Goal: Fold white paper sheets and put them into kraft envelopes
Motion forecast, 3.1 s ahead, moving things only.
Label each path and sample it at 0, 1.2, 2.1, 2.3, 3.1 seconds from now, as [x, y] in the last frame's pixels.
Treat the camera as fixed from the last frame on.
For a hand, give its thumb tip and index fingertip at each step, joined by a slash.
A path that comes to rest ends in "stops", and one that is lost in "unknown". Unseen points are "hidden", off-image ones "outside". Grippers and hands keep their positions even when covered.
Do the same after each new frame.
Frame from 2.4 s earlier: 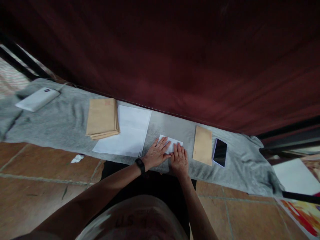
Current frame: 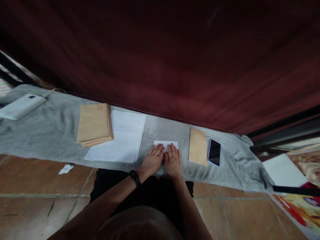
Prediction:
left hand: [161, 157]/[165, 150] [165, 162]/[166, 148] [159, 159]/[160, 147] [159, 159]/[160, 147] [157, 149]/[156, 140]
right hand: [167, 155]/[169, 145] [169, 153]/[172, 144] [167, 163]/[174, 152] [167, 164]/[174, 153] [169, 162]/[174, 152]

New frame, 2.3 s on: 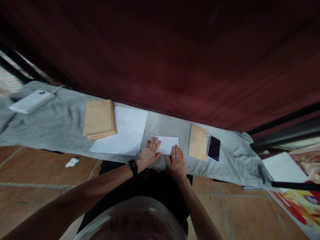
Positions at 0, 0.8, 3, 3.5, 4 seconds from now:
kraft envelope: [98, 117] [98, 117] [106, 121] [149, 134] [154, 140]
left hand: [160, 153]/[160, 142] [158, 144]/[157, 135] [109, 134]/[99, 137] [156, 151]/[151, 151] [157, 155]/[155, 155]
right hand: [167, 158]/[174, 147] [169, 156]/[174, 147] [174, 149]/[178, 141] [169, 147]/[166, 144] [166, 149]/[162, 150]

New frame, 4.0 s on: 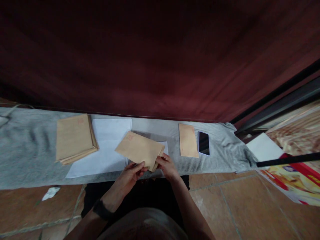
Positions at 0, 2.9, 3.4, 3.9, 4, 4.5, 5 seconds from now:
folded white paper sheet: [163, 145] [163, 145] [163, 145] [163, 145] [163, 145] [159, 150] [168, 142]
kraft envelope: [141, 150] [156, 170] [157, 170] [147, 163] [140, 160] [134, 156] [129, 156]
left hand: [147, 165]/[145, 166] [147, 178]/[159, 162] [145, 177]/[160, 166] [134, 169]/[146, 156] [131, 167]/[139, 151] [129, 165]/[129, 146] [123, 166]/[123, 146]
right hand: [155, 157]/[152, 158] [145, 177]/[137, 170] [135, 167]/[129, 161] unknown

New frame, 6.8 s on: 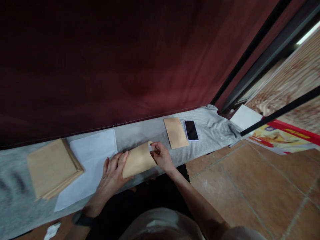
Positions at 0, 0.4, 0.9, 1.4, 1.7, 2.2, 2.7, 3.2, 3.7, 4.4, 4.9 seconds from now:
kraft envelope: [135, 162] [134, 156] [140, 140] [142, 143] [142, 145] [140, 142] [140, 148] stops
left hand: [133, 173]/[126, 153] [130, 165]/[128, 148] [147, 157]/[145, 155] [145, 160]/[141, 156] [142, 161]/[139, 154] [148, 149]/[146, 139] [147, 141]/[144, 132] [148, 136]/[149, 129] [151, 151]/[153, 142] [146, 170]/[151, 163] [140, 172]/[149, 163]
right hand: [152, 153]/[150, 147] [154, 153]/[152, 152] [155, 152]/[156, 151] unknown

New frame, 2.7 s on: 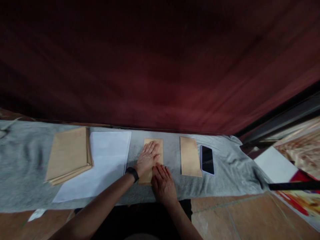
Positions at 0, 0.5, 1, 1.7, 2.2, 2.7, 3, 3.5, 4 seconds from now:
left hand: [159, 155]/[159, 145] [162, 150]/[164, 143] [160, 168]/[165, 159] [150, 190]/[157, 182] [143, 189]/[155, 182] [143, 188]/[153, 184] [143, 188]/[152, 185] [145, 187]/[153, 181] [148, 187]/[152, 182]
right hand: [155, 179]/[153, 168] [160, 178]/[155, 169] [164, 178]/[160, 170] [152, 165]/[150, 156] [148, 150]/[147, 142] [146, 174]/[140, 167] [149, 184]/[143, 176] [156, 151]/[155, 142] [154, 170]/[152, 157]

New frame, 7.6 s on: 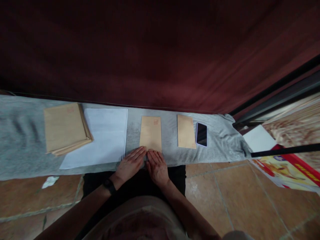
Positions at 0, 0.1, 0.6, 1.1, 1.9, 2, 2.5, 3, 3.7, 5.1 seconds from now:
kraft envelope: [150, 134] [151, 134] [151, 135] [150, 134] [150, 134] [151, 134] [150, 135] [151, 135] [151, 135] [148, 127]
left hand: [141, 160]/[148, 152] [142, 161]/[147, 153] [152, 165]/[155, 153] [146, 164]/[150, 151] [156, 151]/[159, 141] [158, 143]/[161, 134] [160, 129]/[161, 122] [156, 151]/[160, 143] [147, 162]/[151, 150] [143, 141]/[143, 144]
right hand: [147, 164]/[146, 153] [150, 163]/[149, 152] [157, 161]/[155, 153] [148, 162]/[147, 151] [158, 160]/[157, 151] [158, 160]/[157, 151] [158, 159]/[157, 149] [158, 160]/[157, 150] [153, 163]/[152, 153] [158, 146]/[156, 145]

